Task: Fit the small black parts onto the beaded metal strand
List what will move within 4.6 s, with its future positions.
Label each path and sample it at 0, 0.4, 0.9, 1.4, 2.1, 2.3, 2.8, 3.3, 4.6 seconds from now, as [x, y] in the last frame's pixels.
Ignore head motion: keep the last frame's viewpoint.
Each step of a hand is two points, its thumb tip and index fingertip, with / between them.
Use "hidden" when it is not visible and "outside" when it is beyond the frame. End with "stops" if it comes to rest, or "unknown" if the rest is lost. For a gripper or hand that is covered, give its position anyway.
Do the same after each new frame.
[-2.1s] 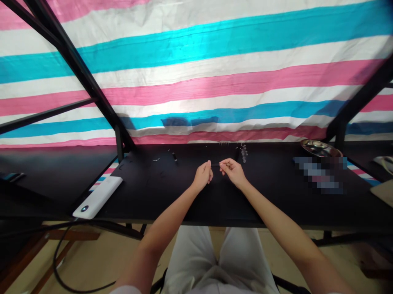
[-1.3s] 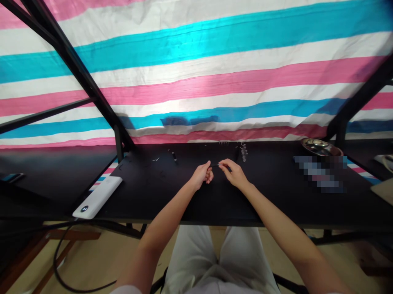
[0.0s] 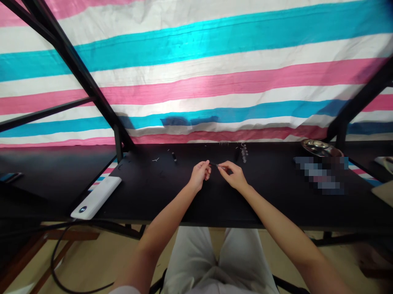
small black tube part: [212, 164] [212, 167] [212, 169] [215, 171] [217, 168] [223, 165] [236, 160] stops
small silver-tipped cap: [218, 166] [219, 165] [217, 167] [222, 165] [236, 168] [243, 167] [246, 162] stops
left hand: [209, 160]/[208, 166] [216, 166]/[214, 169] [218, 170]/[215, 170] [219, 175]/[217, 172] [221, 172]/[219, 168] [228, 168]/[225, 166] [238, 162]/[236, 160] [237, 164]/[234, 163] [199, 175]/[194, 181]
right hand: [221, 169]/[219, 168] [222, 167]/[219, 162] [216, 172]/[217, 171] [219, 172]/[220, 173] [234, 171]/[234, 171] [241, 168]/[242, 170] [245, 164]/[246, 165] [244, 165]/[246, 166] [239, 173]/[239, 174]

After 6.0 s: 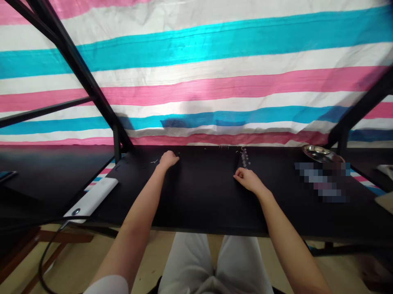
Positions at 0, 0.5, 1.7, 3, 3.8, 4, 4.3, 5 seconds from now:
small black tube part: [173, 158] [217, 173] [216, 171] [213, 174] [208, 165] [219, 170] [230, 167] [233, 172]
small silver-tipped cap: hidden [222, 173] [222, 171] [219, 176] [236, 176] [245, 173] [250, 174] [248, 174]
left hand: [180, 159]/[177, 160] [220, 173]/[219, 171] [214, 170]/[213, 175] [211, 165]/[209, 177] [215, 168]/[212, 166] [222, 173]/[221, 169] [233, 172]/[232, 169] [230, 179]/[224, 173]
right hand: [235, 176]/[237, 178] [223, 171]/[221, 171] [224, 170]/[225, 173] [220, 178]/[217, 177] [235, 179]/[235, 178] [245, 177]/[244, 175] [249, 177]/[248, 176] [247, 180]/[249, 175]

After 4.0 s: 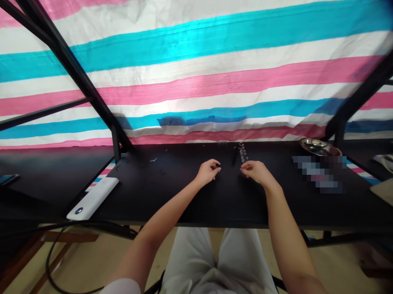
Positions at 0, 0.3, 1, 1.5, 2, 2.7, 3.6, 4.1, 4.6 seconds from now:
small black tube part: [217, 166] [228, 163] [231, 168] [231, 168] [230, 164] [214, 173] [199, 184] [196, 175] [183, 160]
small silver-tipped cap: [242, 168] [247, 169] [245, 169] [246, 170] [245, 169] [220, 173] [205, 178] [201, 176] hidden
left hand: [220, 169]/[219, 165] [231, 168]/[230, 165] [228, 174]/[222, 169] [231, 175]/[224, 170] [234, 166]/[231, 165] [217, 176]/[219, 174] [202, 184]/[203, 184] [203, 179]/[200, 183] [186, 163]/[185, 165]
right hand: [242, 172]/[241, 170] [247, 171]/[246, 171] [244, 175]/[247, 169] [245, 174]/[248, 170] [243, 171]/[245, 170] [221, 182]/[221, 184] [206, 186]/[203, 183] [204, 183]/[199, 174] [244, 154]/[241, 149]

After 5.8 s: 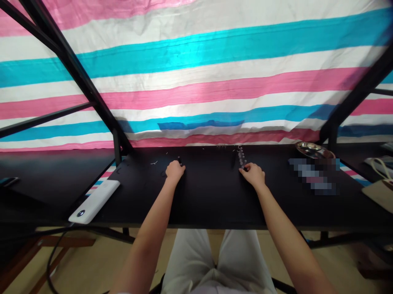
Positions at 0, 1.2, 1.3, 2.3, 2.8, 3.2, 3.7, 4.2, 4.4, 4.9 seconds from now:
small black tube part: [233, 164] [232, 161] [232, 161] [222, 169] [206, 171] [203, 174] [205, 175] [208, 177] [208, 175] [197, 160]
small silver-tipped cap: [242, 166] [242, 165] [242, 166] [228, 168] [217, 171] [213, 172] [215, 174] [214, 176] [212, 174] [198, 163]
left hand: [184, 167]/[180, 167] [234, 168]/[236, 157] [234, 166]/[235, 161] [224, 169]/[222, 167] [209, 171]/[206, 170] [206, 174]/[202, 173] [209, 176]/[204, 175] [211, 178]/[207, 176] [210, 177]/[205, 175] [176, 162]/[175, 163]
right hand: [241, 169]/[245, 168] [241, 168]/[242, 169] [241, 169]/[241, 170] [231, 171]/[228, 170] [220, 175]/[219, 175] [218, 175]/[217, 175] [222, 177]/[219, 176] [215, 177]/[215, 174] [213, 176]/[213, 173] [198, 164]/[198, 162]

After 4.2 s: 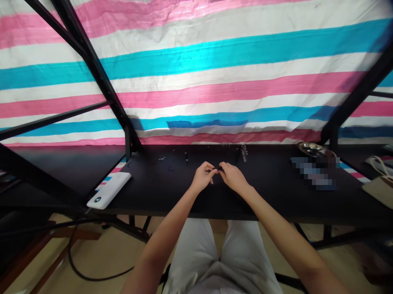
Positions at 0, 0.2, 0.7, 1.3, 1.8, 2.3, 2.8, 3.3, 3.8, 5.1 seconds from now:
small black tube part: [214, 170] [213, 168] [203, 155] [193, 155] stops
small silver-tipped cap: [219, 169] [218, 167] [205, 157] [193, 158] stops
left hand: [217, 170]/[212, 170] [215, 170]/[211, 169] [184, 156]/[182, 157] [171, 160]/[169, 161] [172, 161]/[170, 161] [172, 161]/[170, 161] [197, 167]/[197, 164] [231, 165]/[233, 158] [235, 158]/[235, 156] [233, 157]/[234, 154]
right hand: [220, 171]/[220, 168] [219, 170]/[218, 167] [204, 158]/[204, 157] [192, 157]/[195, 159] [190, 161]/[193, 162] [193, 163]/[194, 161] [211, 170]/[210, 171] [244, 166]/[247, 166] [243, 160]/[247, 160] [241, 167]/[240, 165]

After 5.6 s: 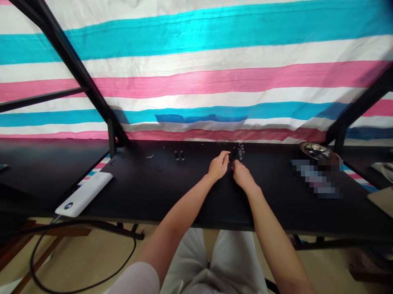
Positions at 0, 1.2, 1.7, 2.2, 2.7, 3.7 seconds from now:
small black tube part: [229, 158] [228, 159] [237, 159] [211, 162] [188, 154] [188, 157]
small silver-tipped cap: [233, 164] [231, 161] [239, 162] [213, 165] [188, 157] [189, 160]
left hand: [227, 157]/[231, 153] [226, 155]/[227, 156] [226, 157]/[226, 154] [193, 160]/[193, 160] [178, 158]/[179, 158] [178, 158]/[179, 158]
right hand: [233, 168]/[232, 167] [230, 163]/[229, 160] [238, 163]/[236, 160] [211, 165]/[210, 162] [188, 158]/[188, 157] [188, 162]/[190, 159]

